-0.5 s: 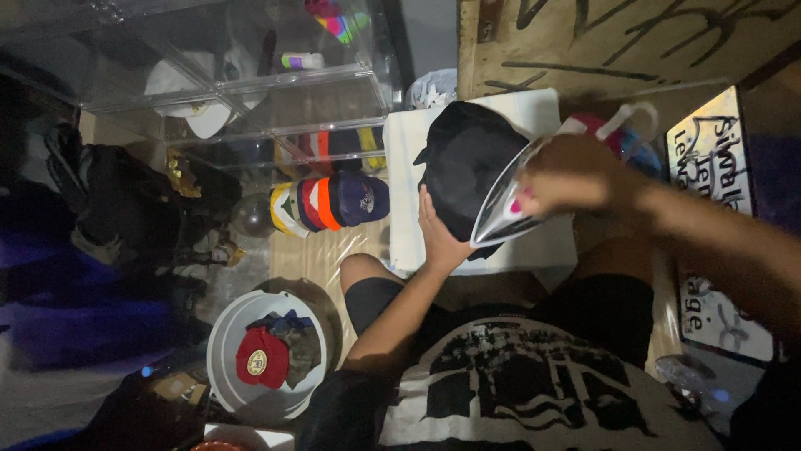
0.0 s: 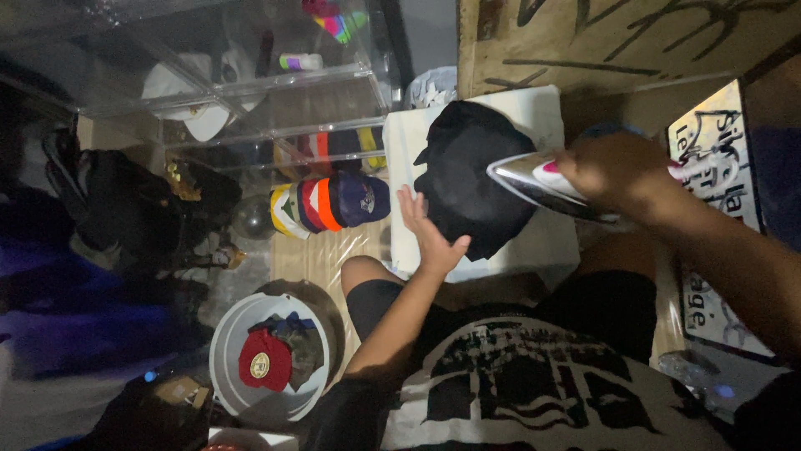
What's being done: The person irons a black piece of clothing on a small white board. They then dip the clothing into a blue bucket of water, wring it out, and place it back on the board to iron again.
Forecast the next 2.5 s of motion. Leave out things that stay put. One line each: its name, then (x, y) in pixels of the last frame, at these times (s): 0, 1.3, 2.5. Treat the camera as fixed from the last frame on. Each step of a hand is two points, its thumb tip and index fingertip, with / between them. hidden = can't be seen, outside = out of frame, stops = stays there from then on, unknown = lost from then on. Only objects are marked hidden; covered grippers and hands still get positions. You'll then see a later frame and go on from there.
white and pink clothes iron: (561, 183) (517, 134) (594, 232)
black cap: (474, 179) (482, 179) (485, 213)
left hand: (474, 232)/(422, 190) (470, 197)/(436, 165) (423, 167)/(431, 139)
right hand: (553, 166)/(583, 176) (494, 104)/(517, 92) (592, 184)/(592, 203)

